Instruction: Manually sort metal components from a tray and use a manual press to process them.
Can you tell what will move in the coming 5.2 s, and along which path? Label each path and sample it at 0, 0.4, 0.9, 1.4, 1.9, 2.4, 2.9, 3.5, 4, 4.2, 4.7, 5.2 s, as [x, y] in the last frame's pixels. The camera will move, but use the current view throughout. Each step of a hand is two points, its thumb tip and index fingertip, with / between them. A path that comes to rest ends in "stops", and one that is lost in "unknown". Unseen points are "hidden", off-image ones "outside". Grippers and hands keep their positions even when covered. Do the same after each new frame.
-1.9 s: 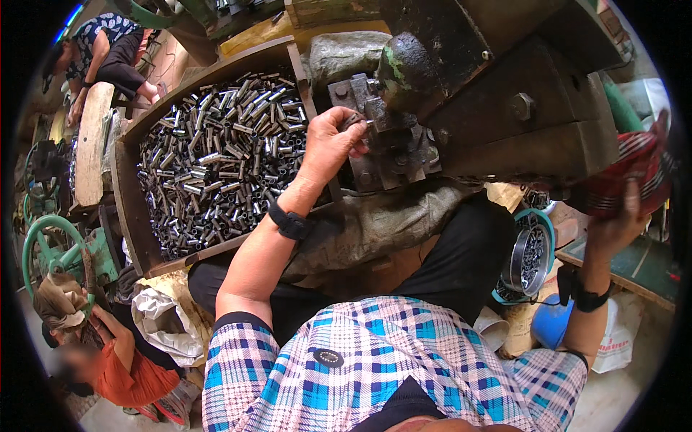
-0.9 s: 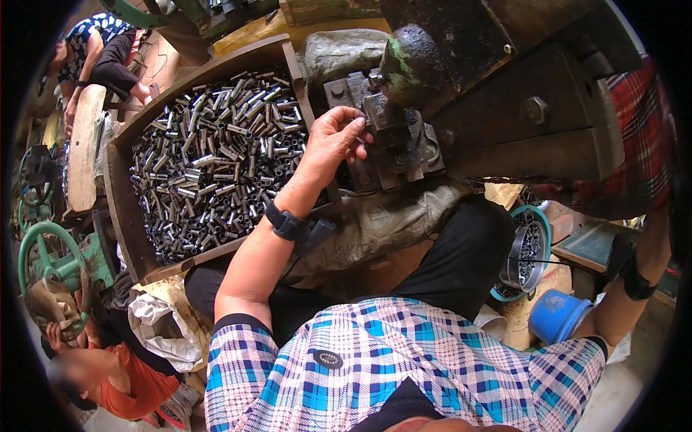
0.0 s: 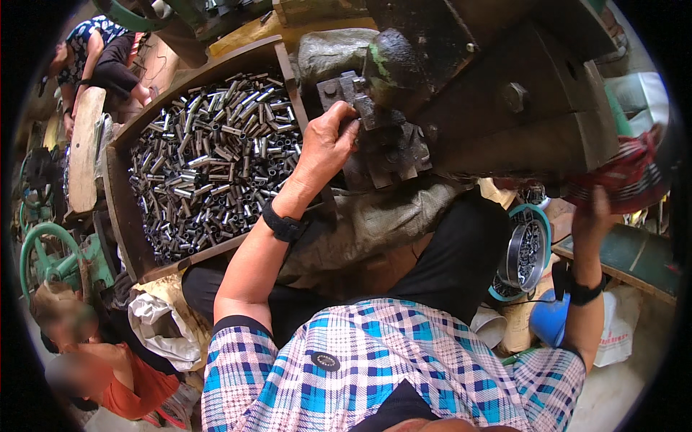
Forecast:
press handwheel wrapped in red plaid cloth: [627, 175] [606, 174] [570, 193] stops
small metal tube: hidden hidden hidden hidden hidden [274, 179] [282, 177] [286, 183] [256, 181] [231, 183] hidden hidden
short shiny metal sleeve: hidden hidden hidden hidden [302, 161] [303, 169] [294, 172] [293, 181] hidden hidden hidden hidden
left hand: [358, 123]/[356, 118] [280, 178]/[281, 169] [285, 193]/[280, 181] [283, 188]/[279, 184] [286, 189]/[275, 181] [275, 182]/[275, 178] [273, 173]/[281, 172] [286, 182]/[287, 174] [248, 184]/[255, 166] [225, 182]/[235, 167] [284, 182]/[279, 176] [280, 176]/[278, 174]
right hand: [588, 182]/[604, 167] [614, 193]/[628, 180] [291, 152]/[286, 149] [274, 142]/[270, 139] [302, 170]/[306, 158] [305, 170]/[304, 164] [301, 164]/[304, 166] [299, 174]/[305, 181] [264, 152]/[275, 149] [263, 142]/[270, 137] [295, 168]/[302, 160] [312, 172]/[321, 164]

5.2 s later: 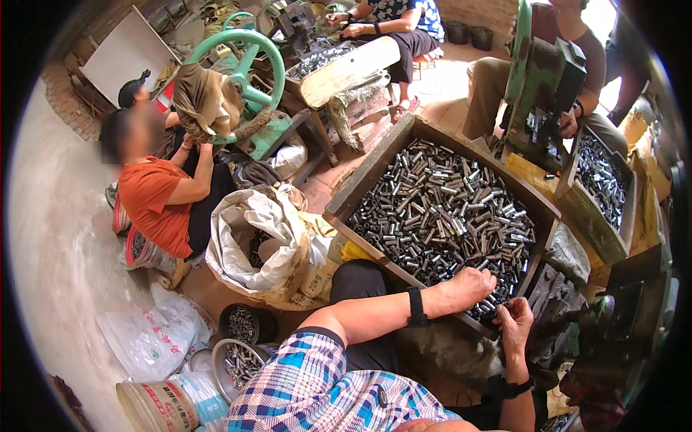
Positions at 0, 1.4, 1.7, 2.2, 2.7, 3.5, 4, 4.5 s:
small metal tube: hidden [494, 288] [494, 287] [491, 297] [492, 290] [533, 289] [536, 294] [541, 297]
small shiny metal tube: [501, 309] [501, 300] [501, 301] [498, 308] [501, 303] [539, 295] [541, 305] [544, 305]
left hand: [481, 287]/[482, 284] [498, 295]/[497, 295] [498, 292]/[495, 295] [496, 304]/[496, 304] [493, 294]/[496, 294] [536, 293]/[534, 291] [538, 297]/[536, 298] [545, 306]/[544, 304]
right hand: [500, 306]/[508, 307] [515, 301]/[509, 301] [514, 303]/[508, 303] [508, 307]/[503, 308] [506, 316]/[507, 315] unknown

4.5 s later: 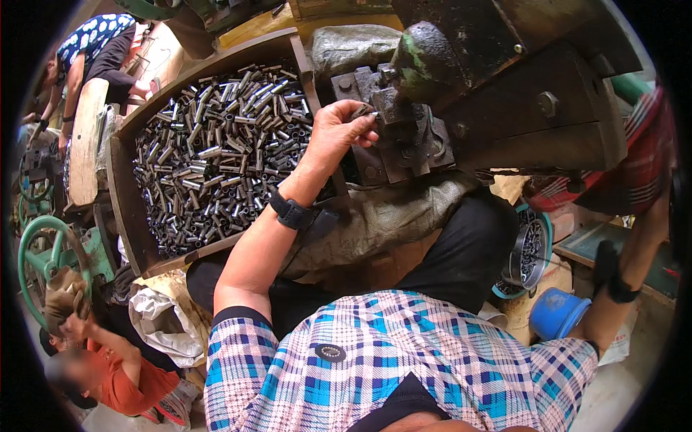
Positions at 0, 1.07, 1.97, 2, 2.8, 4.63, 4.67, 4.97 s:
press handwheel wrapped in red plaid cloth: [633, 162] [637, 150] [579, 185] stops
left hand: [374, 116]/[372, 113] [367, 118]/[371, 113] [295, 182]/[291, 167] [296, 183]/[291, 169] [289, 197]/[284, 192] [298, 165]/[308, 160] stops

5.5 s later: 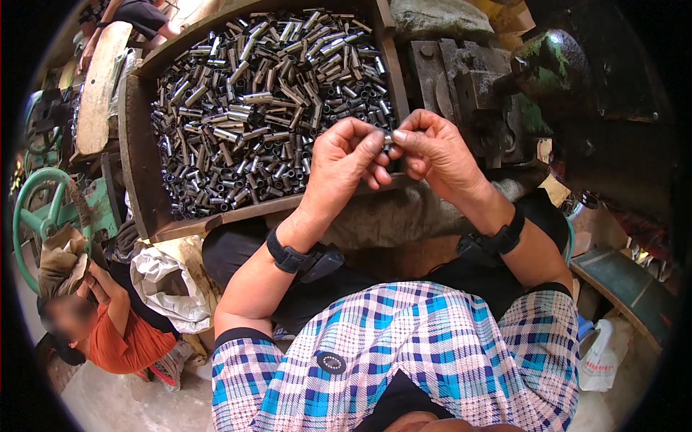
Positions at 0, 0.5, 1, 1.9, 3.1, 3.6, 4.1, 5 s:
small metal tube: [387, 140] [384, 169] [349, 130] hidden [335, 125] [335, 126] [362, 146] [299, 124]
small metal tube: hidden hidden hidden [375, 95] [368, 138] [372, 136] [378, 142] [309, 122]
left hand: [377, 135]/[377, 136] [386, 179]/[385, 161] [353, 139]/[353, 119] [344, 150]/[337, 146] [345, 130]/[359, 128] [353, 130]/[363, 128] [378, 149]/[380, 136] [316, 123]/[317, 117]
right hand: [405, 126]/[405, 125] [396, 162]/[400, 159] [387, 108]/[389, 110] [374, 99]/[377, 86] [388, 136]/[380, 140] [393, 129]/[386, 136] [392, 131]/[390, 137] [363, 60]/[367, 45]

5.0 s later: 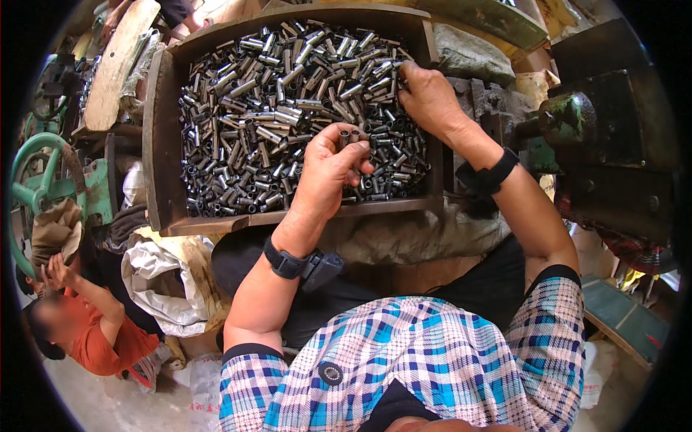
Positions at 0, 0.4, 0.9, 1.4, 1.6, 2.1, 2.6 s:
small metal tube: [345, 137] [359, 140] [377, 143] [394, 147] [391, 148] [387, 146] [392, 149]
small metal tube: [355, 137] [369, 140] [387, 144] [404, 148] stops
small metal sleeve: hidden [420, 145] [413, 159] [424, 154] [425, 153] [436, 148] [427, 153]
left hand: [362, 139]/[363, 133] [400, 165]/[391, 154] [398, 163]/[390, 155] [416, 153]/[412, 153] [415, 157]/[410, 153] [412, 153]/[409, 146] [416, 158]/[414, 153]
right hand: [403, 87]/[408, 74] [427, 155]/[423, 142] [418, 170]/[424, 162] [435, 159]/[433, 153] [433, 163]/[429, 148] [439, 155]/[432, 138] [443, 146]/[436, 145]

